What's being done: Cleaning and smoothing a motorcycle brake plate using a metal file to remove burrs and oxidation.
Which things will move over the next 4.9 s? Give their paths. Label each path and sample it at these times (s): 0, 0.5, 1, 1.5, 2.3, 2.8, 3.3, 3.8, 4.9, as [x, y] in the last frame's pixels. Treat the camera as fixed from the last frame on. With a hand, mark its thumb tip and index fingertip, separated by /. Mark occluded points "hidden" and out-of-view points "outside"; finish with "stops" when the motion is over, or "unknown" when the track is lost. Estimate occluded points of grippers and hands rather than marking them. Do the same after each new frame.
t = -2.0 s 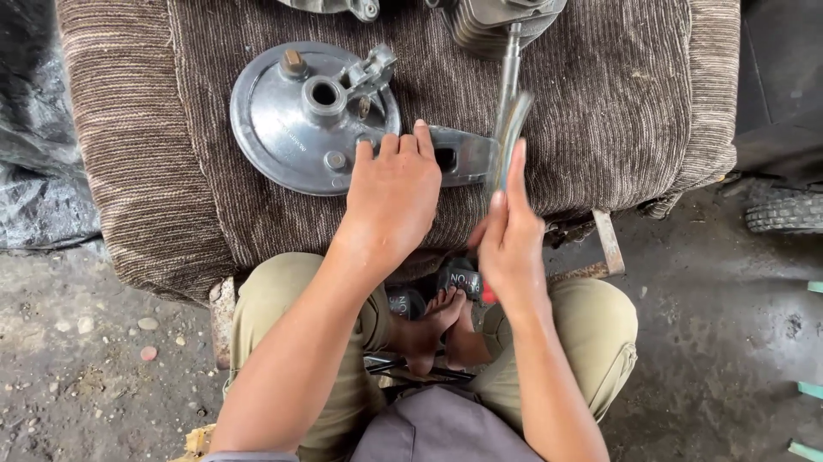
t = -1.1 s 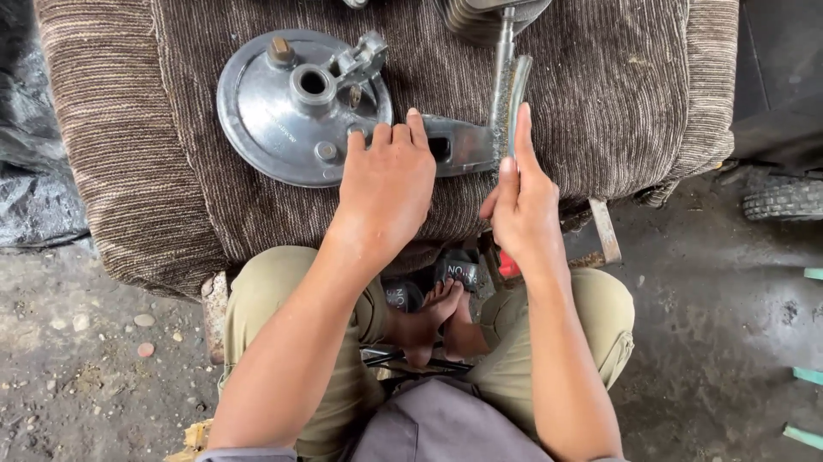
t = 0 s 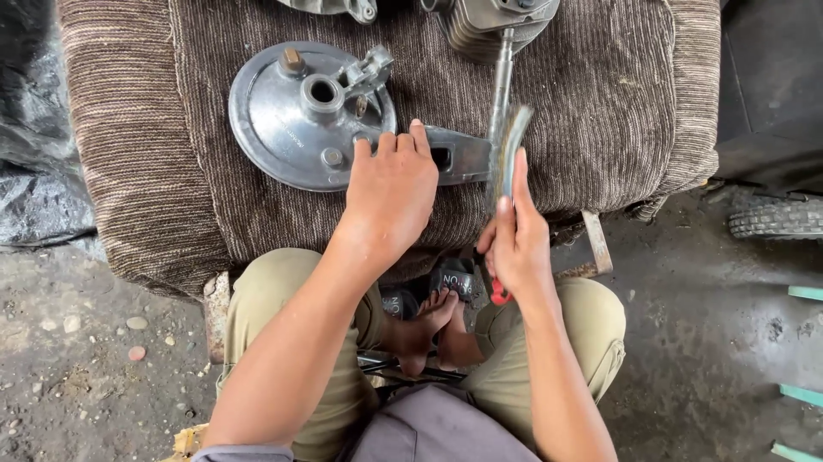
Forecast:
wire brush with red handle: [505, 199] [500, 194] [465, 205] [469, 202] [480, 155] [475, 156] [481, 154] [486, 185] [482, 229]
right hand: [508, 197]/[523, 152] [499, 186]/[516, 137] [464, 211]/[474, 157] [467, 202]/[480, 149] [482, 157]/[495, 99] [476, 155]/[487, 97] [478, 154]/[496, 97] [486, 185]/[501, 133] [484, 233]/[496, 189]

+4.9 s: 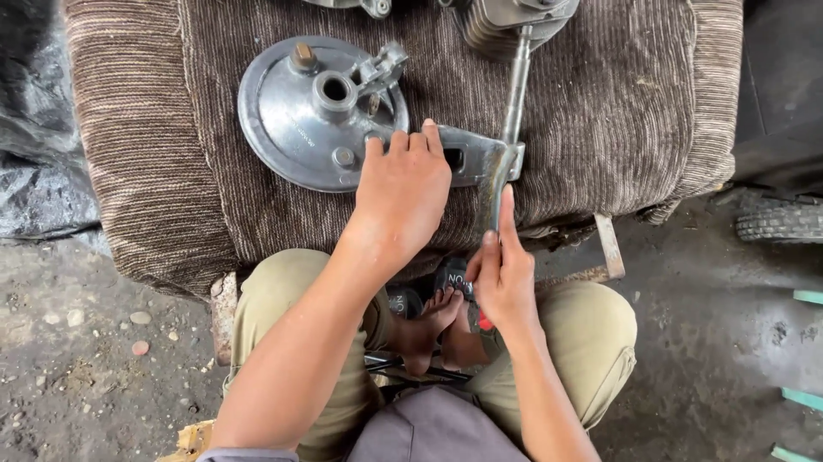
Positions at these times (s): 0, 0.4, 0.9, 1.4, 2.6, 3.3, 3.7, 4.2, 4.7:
wire brush with red handle: [491, 231] [495, 212] [494, 219] [489, 230] [488, 160] [474, 233] [477, 193] [478, 197] [483, 205]
right hand: [494, 235]/[507, 190] [493, 212]/[510, 159] [496, 222]/[506, 173] [489, 234]/[502, 187] [484, 161]/[504, 100] [474, 240]/[491, 189] [475, 191]/[495, 134] [477, 193]/[495, 136] [483, 203]/[501, 148]

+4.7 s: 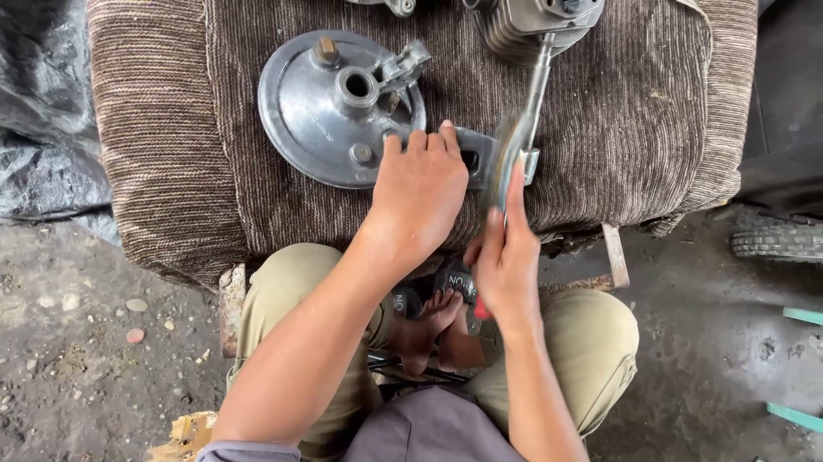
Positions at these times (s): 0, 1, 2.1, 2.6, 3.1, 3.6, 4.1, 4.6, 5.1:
wire brush with red handle: [498, 209] [509, 232] [509, 218] [510, 210] [517, 241] [530, 233] [538, 230] [530, 236] [526, 245]
right hand: [498, 208]/[519, 154] [507, 233]/[528, 187] [509, 214]/[525, 167] [512, 210]/[529, 162] [516, 240]/[526, 192] [530, 235]/[530, 191] [540, 230]/[538, 186] [532, 237]/[535, 193] [530, 246]/[543, 206]

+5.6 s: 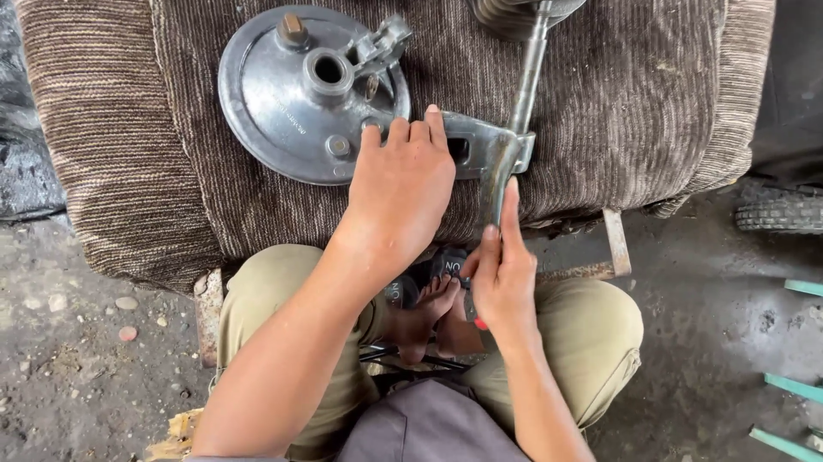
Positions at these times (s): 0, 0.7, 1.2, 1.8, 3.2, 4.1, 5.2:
wire brush with red handle: [491, 227] [495, 178] [490, 176] [468, 229] [480, 196] [489, 192] [520, 187]
left hand: [404, 177]/[428, 110] [406, 175]/[426, 107] [405, 176]/[428, 106] [403, 177]/[424, 105] [418, 192]/[421, 101] [420, 194]/[418, 99] [424, 188]/[420, 98]
right hand: [494, 229]/[516, 181] [491, 174]/[518, 119] [490, 173]/[517, 116] [471, 232]/[493, 179] [483, 195]/[513, 137] [488, 187]/[521, 126] [509, 197]/[515, 128]

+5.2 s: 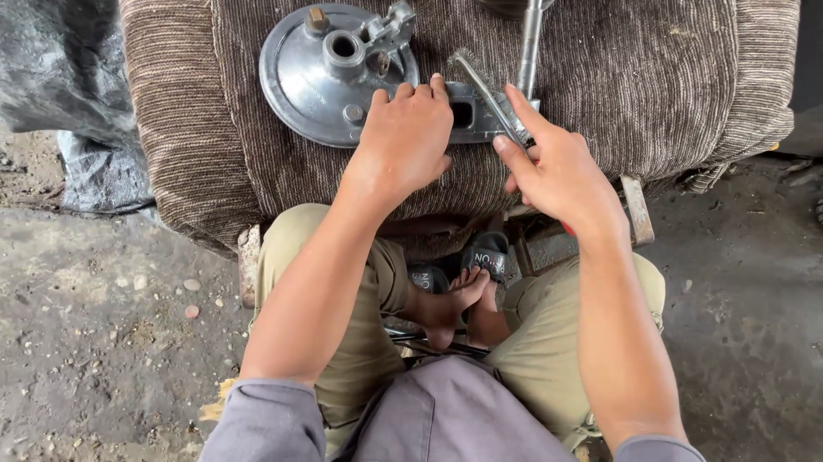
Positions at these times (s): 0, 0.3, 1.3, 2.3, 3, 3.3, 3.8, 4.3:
wire brush with red handle: [517, 139] [542, 153] [548, 118] [604, 114] [609, 127] [588, 130] [564, 119] [553, 121]
left hand: [438, 159]/[428, 76] [443, 143]/[434, 80] [484, 100]/[479, 88] [474, 131]/[480, 61] [438, 140]/[444, 72] [469, 146]/[474, 105] [459, 128]/[458, 115] [457, 130]/[451, 116]
right hand: [505, 145]/[509, 86] [530, 161]/[550, 98] [583, 119]/[634, 73] [729, 82]/[713, 59] [737, 94]/[715, 89] [714, 97]/[700, 78] [684, 90]/[667, 52] [663, 85]/[637, 92]

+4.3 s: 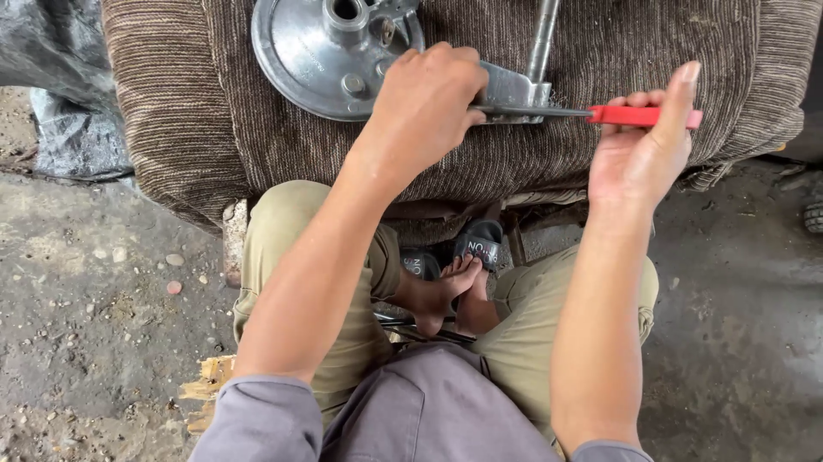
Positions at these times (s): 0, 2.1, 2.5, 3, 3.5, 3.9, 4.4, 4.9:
wire brush with red handle: [572, 113] [540, 162] [550, 150] [554, 142] [531, 162] [541, 162] [551, 142] [559, 130]
left hand: [469, 115]/[465, 99] [479, 88]/[471, 64] [454, 247]/[451, 241] [418, 279]/[409, 279] [437, 292]/[430, 292] [440, 283]/[435, 270] [492, 245]/[491, 248] [526, 249]/[533, 252]
right hand: [697, 80]/[665, 87] [536, 160]/[540, 121] [541, 153]/[549, 116] [542, 150]/[546, 113] [521, 170]/[524, 133] [534, 166]/[540, 135] [548, 139]/[558, 110] [554, 126]/[563, 100]

